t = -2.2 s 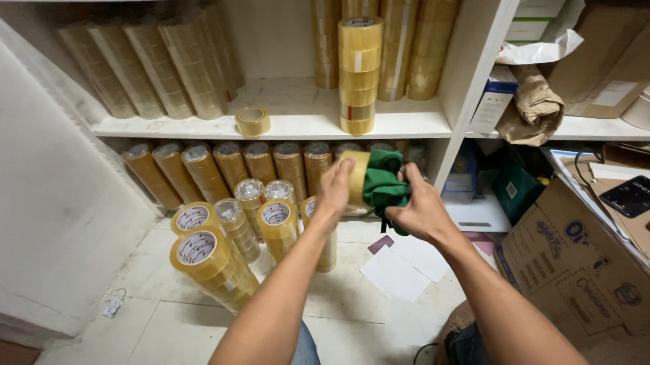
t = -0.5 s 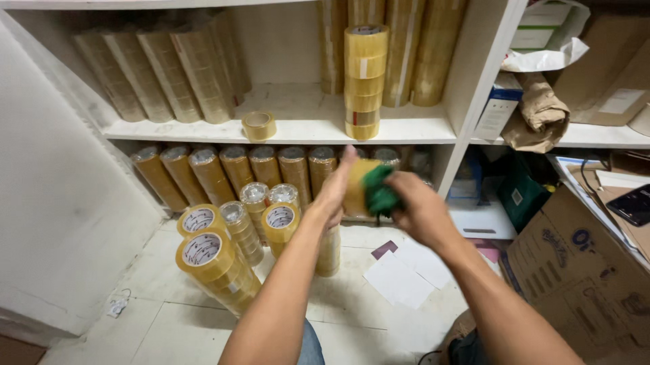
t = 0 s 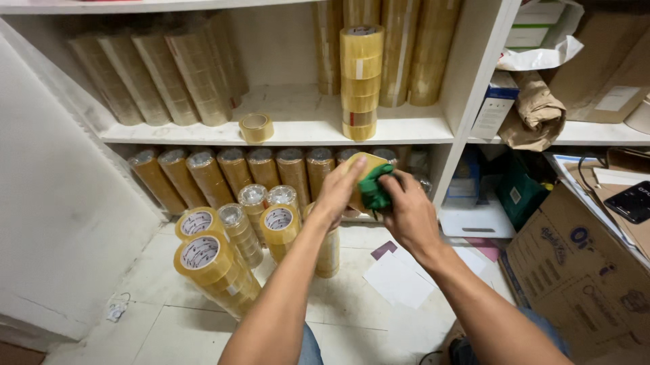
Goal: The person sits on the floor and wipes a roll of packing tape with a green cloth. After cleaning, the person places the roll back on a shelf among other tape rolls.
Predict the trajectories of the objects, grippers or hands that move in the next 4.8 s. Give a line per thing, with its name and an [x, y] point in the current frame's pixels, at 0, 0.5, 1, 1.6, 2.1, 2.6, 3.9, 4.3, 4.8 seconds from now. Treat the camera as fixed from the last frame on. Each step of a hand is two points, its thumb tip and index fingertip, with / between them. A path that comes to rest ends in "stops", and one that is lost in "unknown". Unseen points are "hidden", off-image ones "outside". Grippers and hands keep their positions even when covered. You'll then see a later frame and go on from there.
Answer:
yellowish clear packing tape roll: [365, 178] [380, 159] [390, 155] [395, 148] [383, 150] [375, 152] [342, 167] [351, 177] [354, 172]
green cloth: [375, 189] [399, 174] [411, 182] [414, 172] [398, 172] [392, 177] [384, 173] [389, 164] [398, 165]
left hand: [365, 158]/[363, 156] [378, 154]/[361, 156] [389, 156]/[369, 153] [367, 149]/[356, 149] [351, 142]/[352, 144] [370, 142]/[356, 141] [336, 142]/[341, 150] [344, 140]/[351, 152] [343, 146]/[351, 154]
right hand: [383, 207]/[380, 181] [393, 189]/[408, 163] [404, 176]/[404, 174] [403, 178]/[419, 158] [390, 189]/[407, 164] [394, 187]/[404, 166] [391, 196]/[400, 172] [396, 196]/[411, 169] [400, 190]/[418, 163]

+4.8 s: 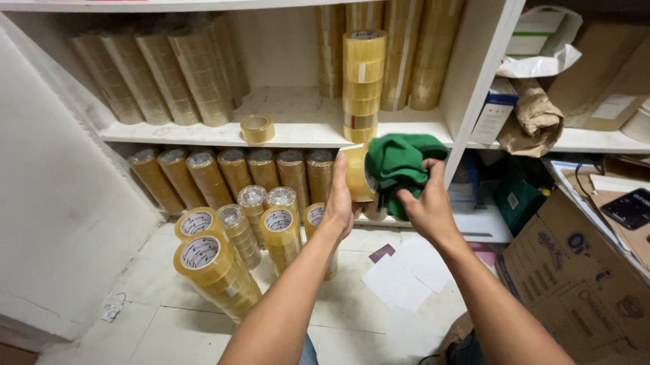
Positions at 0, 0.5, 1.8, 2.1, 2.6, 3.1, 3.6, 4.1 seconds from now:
yellowish clear packing tape roll: [357, 173] [355, 168] [379, 174] [384, 169] [391, 167] [400, 150] [396, 158] [369, 147]
green cloth: [401, 168] [404, 174] [404, 185] [408, 185] [415, 186] [418, 177] [407, 179] [391, 178]
left hand: [348, 147]/[355, 155] [351, 143]/[356, 154] [378, 150]/[382, 151] [389, 162]/[376, 145] [398, 171]/[367, 143] [395, 173]/[364, 144] [376, 154]/[365, 155] [346, 144]/[360, 155]
right hand: [402, 193]/[421, 167] [401, 197]/[415, 172] [412, 200]/[413, 164] [400, 186]/[406, 167] [406, 175]/[408, 167] [424, 169]/[427, 156] [409, 191]/[421, 164] [398, 200]/[400, 168]

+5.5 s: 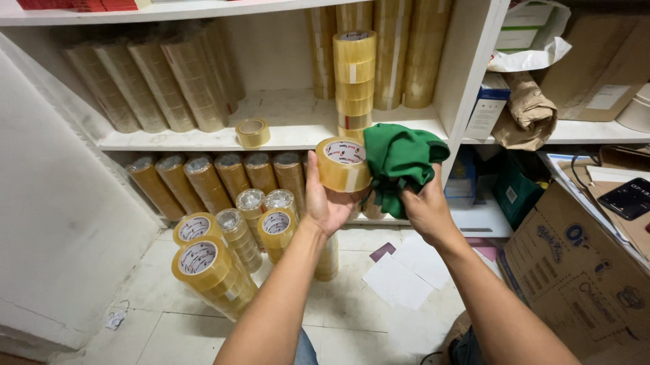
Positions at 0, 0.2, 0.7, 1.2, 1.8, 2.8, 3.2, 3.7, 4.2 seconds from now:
yellowish clear packing tape roll: [343, 164] [356, 162] [360, 182] [347, 173] [346, 184] [352, 183] [358, 183] [349, 184] [356, 160]
green cloth: [401, 160] [417, 155] [397, 160] [384, 174] [373, 172] [381, 168] [384, 173] [386, 178] [400, 178]
left hand: [312, 150]/[346, 151] [327, 151]/[352, 151] [353, 166]/[360, 168] [330, 158]/[337, 157] [335, 163]/[344, 167] [335, 159]/[343, 173] [340, 164]/[344, 179] [320, 163]/[329, 175] [326, 157]/[334, 152]
right hand: [403, 189]/[411, 157] [413, 176]/[428, 156] [396, 184]/[413, 156] [387, 196]/[393, 166] [383, 197]/[382, 162] [393, 199]/[385, 167] [392, 203]/[387, 175] [391, 199]/[393, 175] [389, 186]/[400, 166]

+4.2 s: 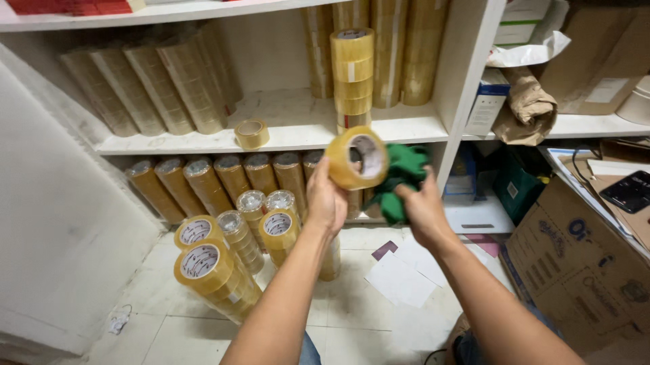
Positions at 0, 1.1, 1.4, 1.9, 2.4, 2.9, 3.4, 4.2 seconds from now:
yellowish clear packing tape roll: [356, 159] [329, 157] [355, 159] [351, 172] [359, 184] [357, 181] [340, 179] [352, 181]
green cloth: [401, 176] [356, 189] [404, 166] [383, 170] [391, 167] [391, 175] [379, 183] [384, 181]
left hand: [327, 156]/[335, 152] [333, 154]/[315, 168] [340, 155]/[336, 157] [357, 164]/[343, 157] [355, 176]/[347, 166] [354, 168]/[340, 162] [338, 163]/[328, 162] [338, 162]/[341, 162]
right hand: [390, 185]/[401, 163] [373, 225]/[358, 201] [394, 191]/[412, 159] [389, 202]/[389, 157] [383, 194]/[394, 163] [383, 200]/[396, 161] [377, 210]/[383, 177] [381, 206]/[391, 170]

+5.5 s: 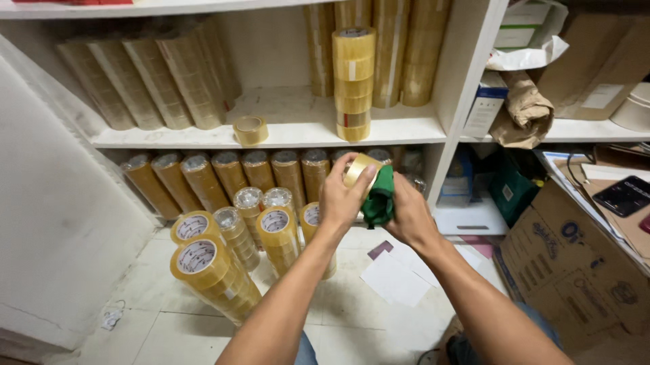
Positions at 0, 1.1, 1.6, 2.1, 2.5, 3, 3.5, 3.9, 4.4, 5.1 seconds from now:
yellowish clear packing tape roll: [362, 174] [366, 167] [368, 167] [370, 164] [379, 151] [378, 151] [366, 153] [364, 141] [334, 169] [361, 180]
green cloth: [379, 197] [396, 186] [397, 181] [396, 186] [396, 181] [403, 182] [393, 184] [390, 183] [405, 162] [380, 191]
left hand: [377, 168]/[359, 155] [380, 174]/[362, 142] [382, 167]/[368, 138] [363, 160]/[360, 137] [384, 159]/[369, 155] [376, 162]/[356, 145] [356, 163]/[347, 148] [358, 148]/[365, 145] [326, 154]/[311, 145] [376, 132]/[364, 165]
right hand: [379, 211]/[377, 176] [384, 185]/[385, 170] [389, 192]/[399, 167] [387, 189]/[392, 166] [393, 181]/[398, 162] [395, 174]/[395, 165] [390, 180]/[386, 172] [396, 180]/[383, 175] [414, 179]/[416, 148] [397, 209]/[382, 170]

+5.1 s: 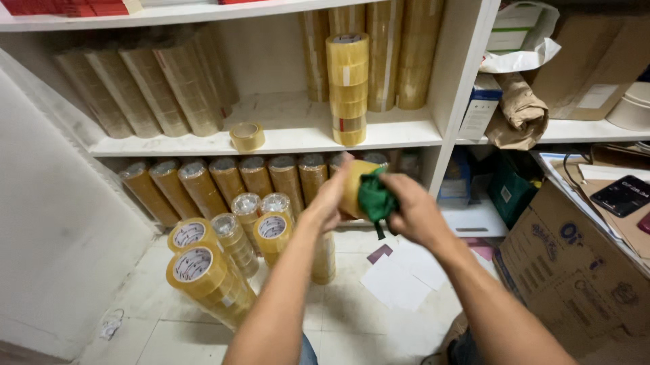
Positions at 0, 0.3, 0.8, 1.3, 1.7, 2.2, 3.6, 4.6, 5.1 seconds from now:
yellowish clear packing tape roll: [356, 188] [371, 169] [375, 160] [377, 155] [376, 149] [373, 152] [361, 166] [346, 163] [369, 161]
green cloth: [376, 198] [398, 183] [399, 180] [398, 180] [396, 178] [386, 184] [374, 191] [397, 166] [418, 172]
left hand: [369, 140]/[360, 172] [372, 144]/[356, 138] [358, 150]/[360, 162] [362, 147]/[361, 141] [348, 146]/[352, 145] [357, 151]/[356, 151] [354, 144]/[354, 151] [374, 170]/[315, 143] [341, 155]/[333, 150]
right hand: [393, 216]/[378, 177] [394, 187]/[400, 159] [399, 185]/[409, 164] [401, 190]/[411, 159] [397, 189]/[408, 162] [389, 203]/[387, 165] [383, 205]/[380, 167] [402, 184]/[410, 161] [407, 177]/[421, 154]

